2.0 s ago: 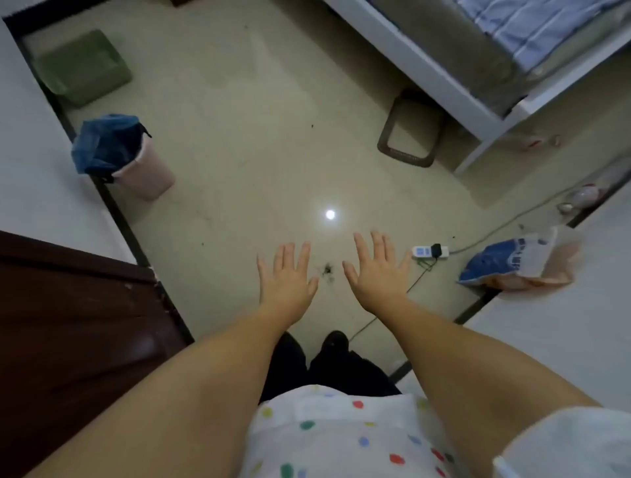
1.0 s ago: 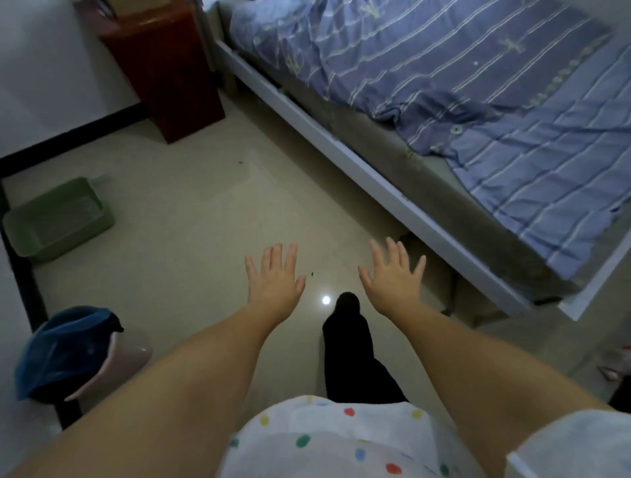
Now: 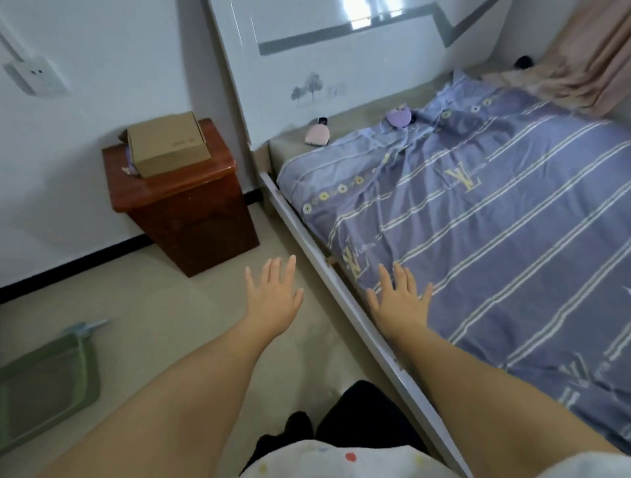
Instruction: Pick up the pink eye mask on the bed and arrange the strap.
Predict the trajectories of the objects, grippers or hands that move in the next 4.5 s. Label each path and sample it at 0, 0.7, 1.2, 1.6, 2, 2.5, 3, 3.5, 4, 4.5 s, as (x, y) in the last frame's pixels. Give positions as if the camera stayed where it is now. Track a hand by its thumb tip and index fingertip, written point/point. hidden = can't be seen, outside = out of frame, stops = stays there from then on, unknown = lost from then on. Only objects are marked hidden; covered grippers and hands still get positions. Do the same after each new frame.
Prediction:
pink eye mask: (317, 135) (317, 135) (321, 138) (319, 128) (324, 104) (332, 60) (306, 22) (305, 27) (317, 42) (333, 91)
left hand: (299, 287)/(288, 254) (316, 158)/(310, 148) (315, 144)/(307, 141) (314, 126)/(310, 128) (315, 93)/(313, 90) (319, 41)/(317, 50) (287, 47)/(299, 50) (305, 96)/(317, 112) (298, 31)/(308, 1) (319, 48)/(329, 55)
right hand: (371, 287)/(382, 264) (345, 167)/(349, 162) (332, 176)/(339, 170) (333, 153)/(337, 155) (332, 99)/(339, 80) (332, 43)/(329, 52) (310, 12)/(308, 8) (310, 7)/(309, 16) (307, 35)/(305, 46) (305, 46)/(293, 45)

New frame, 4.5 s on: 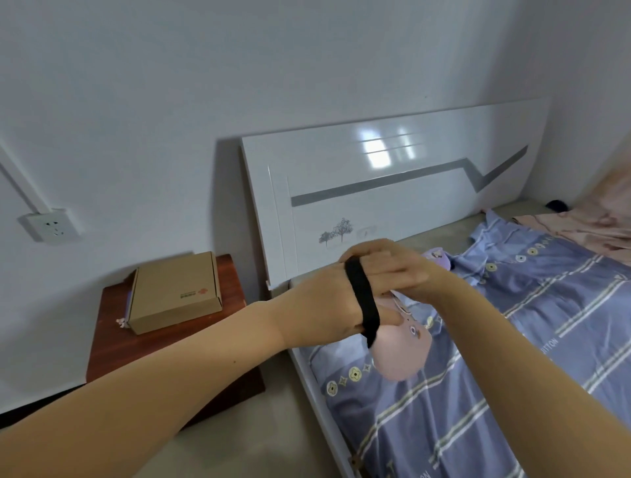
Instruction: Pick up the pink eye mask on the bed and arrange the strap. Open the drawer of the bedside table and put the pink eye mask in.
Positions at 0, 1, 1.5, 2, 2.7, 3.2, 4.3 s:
pink eye mask: (400, 347) (217, 369) (211, 363) (220, 346) (224, 387) (148, 378) hidden
wooden bedside table drawer: hidden (190, 364) (190, 364) (189, 361) (191, 382) (196, 379) hidden
left hand: (385, 297)/(397, 299) (209, 373)/(209, 388) (139, 387)/(130, 383) (126, 389)/(116, 380) (124, 450)/(117, 433) (145, 389)/(147, 389) (305, 284)/(305, 269)
right hand: (359, 272)/(343, 270) (239, 360)/(234, 363) (230, 361)/(231, 363) (237, 343)/(235, 337) (242, 394)/(241, 394) (167, 381)/(169, 384) (349, 279)/(360, 270)

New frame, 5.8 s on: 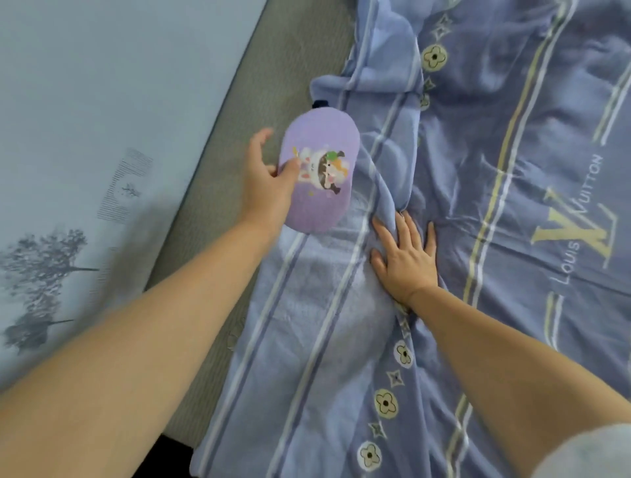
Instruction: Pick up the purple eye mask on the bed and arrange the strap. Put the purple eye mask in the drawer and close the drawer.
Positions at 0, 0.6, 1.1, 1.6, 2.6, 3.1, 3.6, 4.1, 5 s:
purple eye mask: (319, 169) hidden hidden hidden hidden hidden hidden hidden outside

